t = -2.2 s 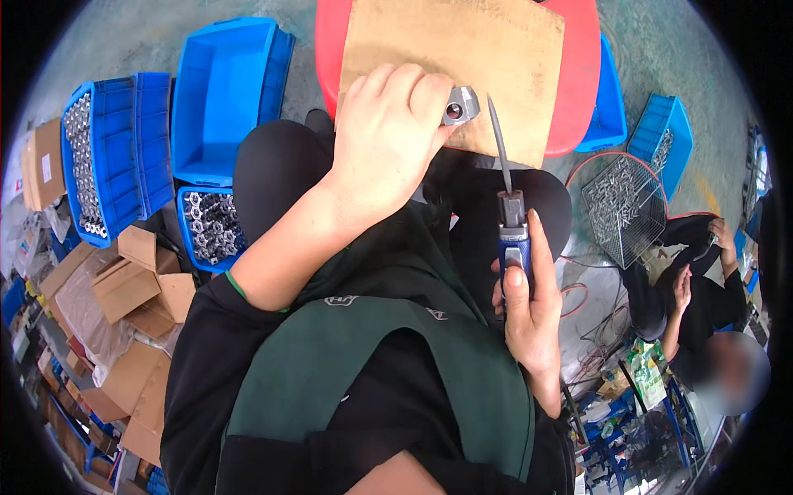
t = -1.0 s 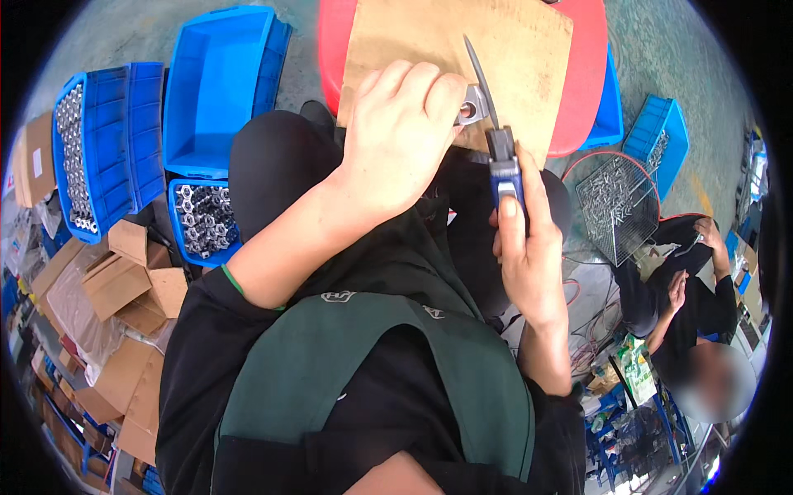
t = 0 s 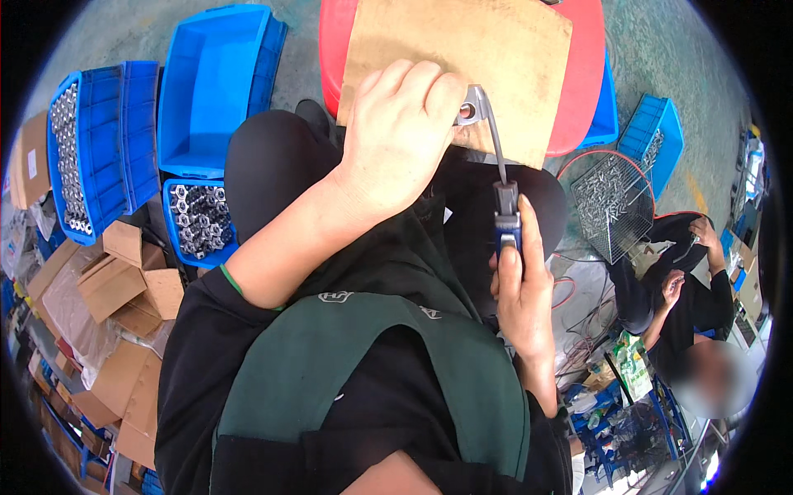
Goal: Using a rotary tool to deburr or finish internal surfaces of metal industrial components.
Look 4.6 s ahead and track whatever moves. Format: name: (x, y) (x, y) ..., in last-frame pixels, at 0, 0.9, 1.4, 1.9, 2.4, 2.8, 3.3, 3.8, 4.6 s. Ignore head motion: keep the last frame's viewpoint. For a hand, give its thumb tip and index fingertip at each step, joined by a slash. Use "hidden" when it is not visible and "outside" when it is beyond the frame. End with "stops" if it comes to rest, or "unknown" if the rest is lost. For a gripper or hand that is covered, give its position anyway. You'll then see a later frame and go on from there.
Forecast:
blue pneumatic filing tool: (508, 234) (505, 216) (522, 225) (503, 238) (501, 230) (501, 174) (502, 240) (511, 184) (505, 230)
right hand: (511, 247)/(523, 200) (508, 226)/(518, 179) (529, 240)/(538, 189) (506, 250)/(516, 203) (508, 240)/(515, 194) (509, 189)/(515, 143) (505, 248)/(515, 202) (518, 198)/(525, 151) (507, 240)/(517, 194)

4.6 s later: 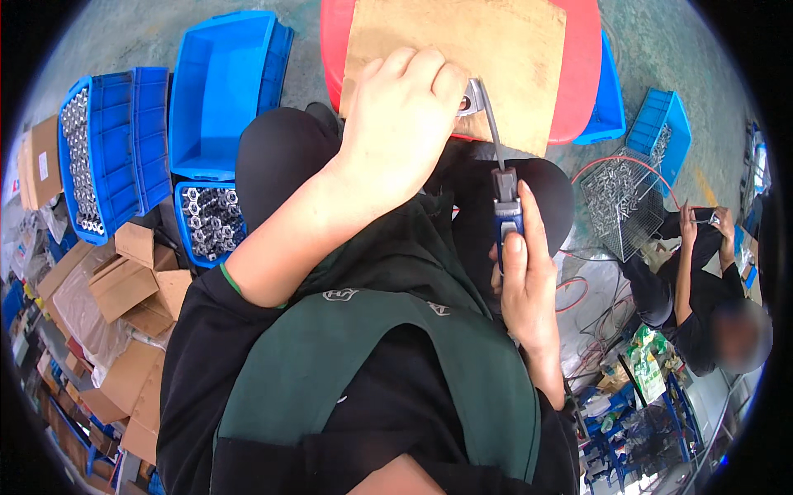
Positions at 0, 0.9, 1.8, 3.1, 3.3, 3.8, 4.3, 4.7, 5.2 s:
silver metal hex nut: (471, 97) (472, 102) (470, 100) (460, 103) (459, 104) (452, 102) (455, 101) (454, 96) (455, 88)
blue pneumatic filing tool: (509, 220) (503, 169) (503, 189) (500, 207) (502, 232) (499, 213) (506, 172) (498, 222) (521, 198)
right hand: (512, 231)/(520, 185) (509, 181)/(514, 136) (508, 198)/(516, 153) (506, 213)/(511, 165) (508, 239)/(515, 192) (505, 227)/(511, 179) (511, 189)/(518, 142) (502, 227)/(512, 180) (524, 211)/(534, 163)

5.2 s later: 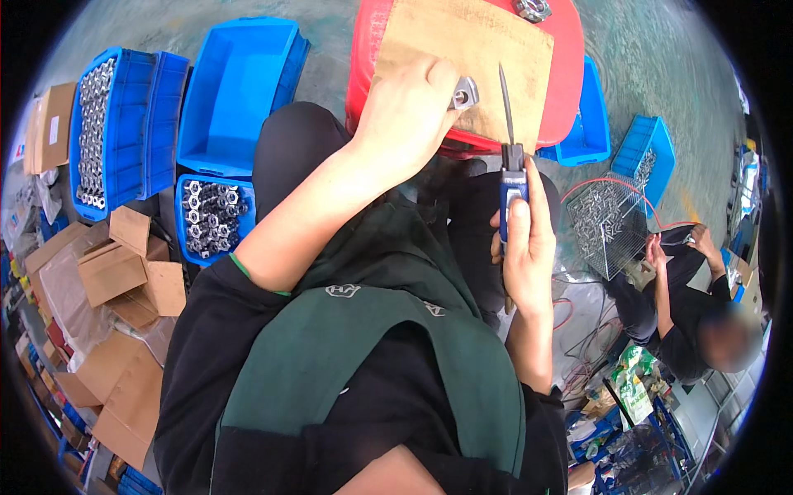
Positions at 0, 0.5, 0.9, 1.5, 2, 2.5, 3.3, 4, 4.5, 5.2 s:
blue pneumatic filing tool: (514, 191) (500, 220) (492, 183) (492, 182) (509, 210) (500, 216) (499, 191) (496, 170) (499, 211) (514, 208)
right hand: (517, 200)/(525, 162) (503, 229)/(512, 189) (496, 192)/(502, 153) (496, 192)/(502, 153) (512, 218)/(521, 179) (498, 230)/(510, 189) (503, 198)/(509, 160) (501, 180)/(507, 142) (501, 219)/(512, 178) (514, 216)/(526, 178)

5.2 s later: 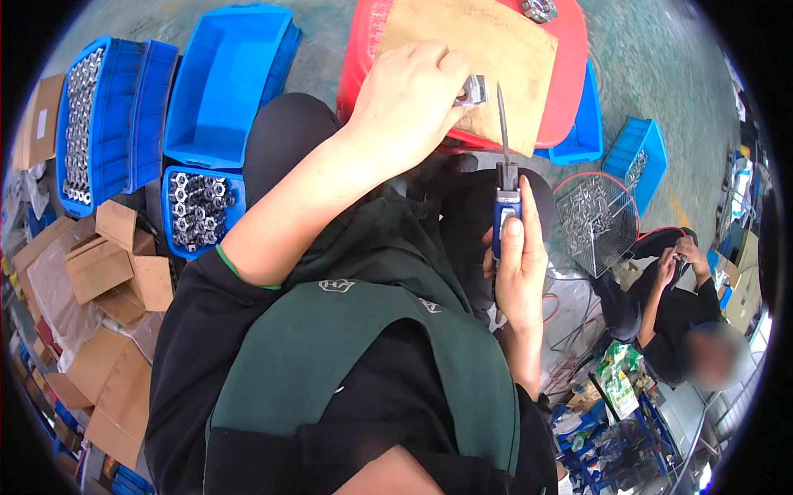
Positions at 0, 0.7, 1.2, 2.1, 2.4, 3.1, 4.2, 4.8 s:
silver metal hex nut: (471, 92) (468, 103) (465, 101) (504, 221) (506, 242) (520, 258) (537, 218) (497, 161)
blue pneumatic filing tool: (508, 209) (492, 207) (490, 214) (547, 208) (559, 223) (585, 252) (603, 224) (601, 224)
left hand: (452, 102)/(457, 72) (448, 114)/(458, 86) (446, 113)/(456, 85) (483, 232)/(516, 201) (481, 240)/(525, 223) (492, 306)/(532, 207) (497, 194)/(540, 194) (439, 120)/(517, 138)
right hand: (508, 218)/(521, 180) (494, 214)/(504, 176) (493, 216)/(502, 179) (538, 242)/(535, 182) (521, 258)/(546, 190) (534, 285)/(592, 203) (562, 247)/(586, 196) (568, 254)/(595, 183)

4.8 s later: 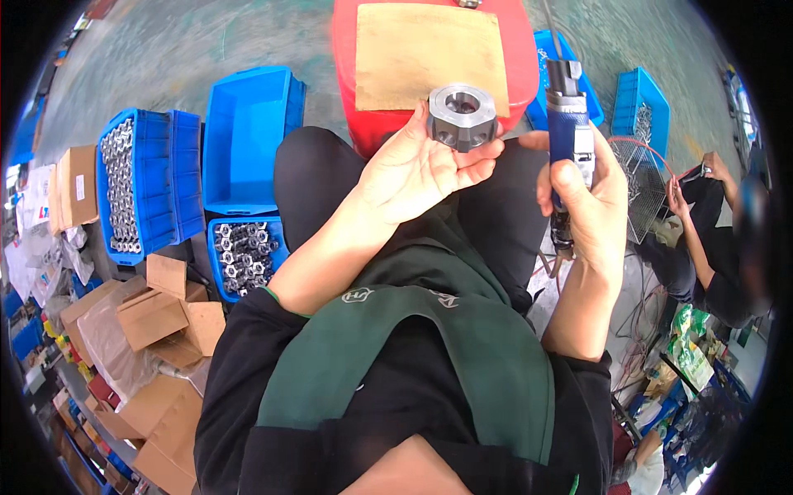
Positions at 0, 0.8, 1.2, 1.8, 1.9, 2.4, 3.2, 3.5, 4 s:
silver metal hex nut: (462, 116) (494, 170) (513, 215) (433, 72) (400, 37) (347, 15) (381, 39) (395, 54) (387, 59)
blue pneumatic filing tool: (567, 130) (481, 135) (513, 174) (573, 180) (587, 194) (503, 212) (484, 200) (487, 218) (482, 218)
left hand: (402, 98)/(474, 95) (485, 162)/(498, 144) (512, 230)/(512, 183) (391, 57)/(431, 40) (329, 29)/(395, 13) (295, 27)/outside (378, 67)/(358, 1) (398, 90)/(377, 13) (394, 89)/(371, 22)
right hand: (543, 160)/(554, 105) (476, 190)/(502, 128) (547, 173)/(480, 158) (604, 182)/(531, 146) (617, 204)/(541, 164) (524, 220)/(476, 199) (496, 205)/(464, 182) (517, 192)/(450, 186) (511, 196)/(445, 192)

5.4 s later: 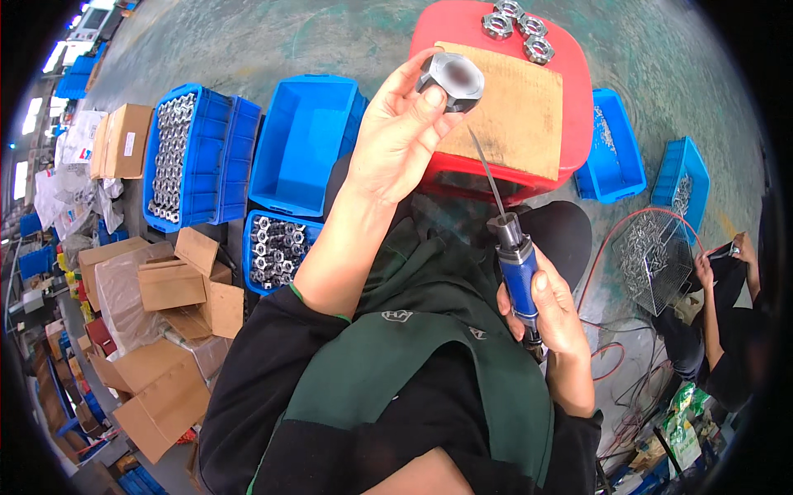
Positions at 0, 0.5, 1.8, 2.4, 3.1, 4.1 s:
silver metal hex nut: (451, 82) (476, 119) (451, 92) (474, 113) (472, 115) (483, 126)
left hand: (431, 87)/(434, 50) (471, 156)/(466, 71) (441, 100)/(437, 52) (473, 144)/(466, 69) (468, 141)/(465, 70) (477, 149)/(475, 80)
right hand: (546, 269)/(509, 230) (555, 258)/(488, 255) (543, 270)/(507, 237) (545, 259)/(511, 223) (550, 258)/(497, 250) (549, 262)/(506, 233)

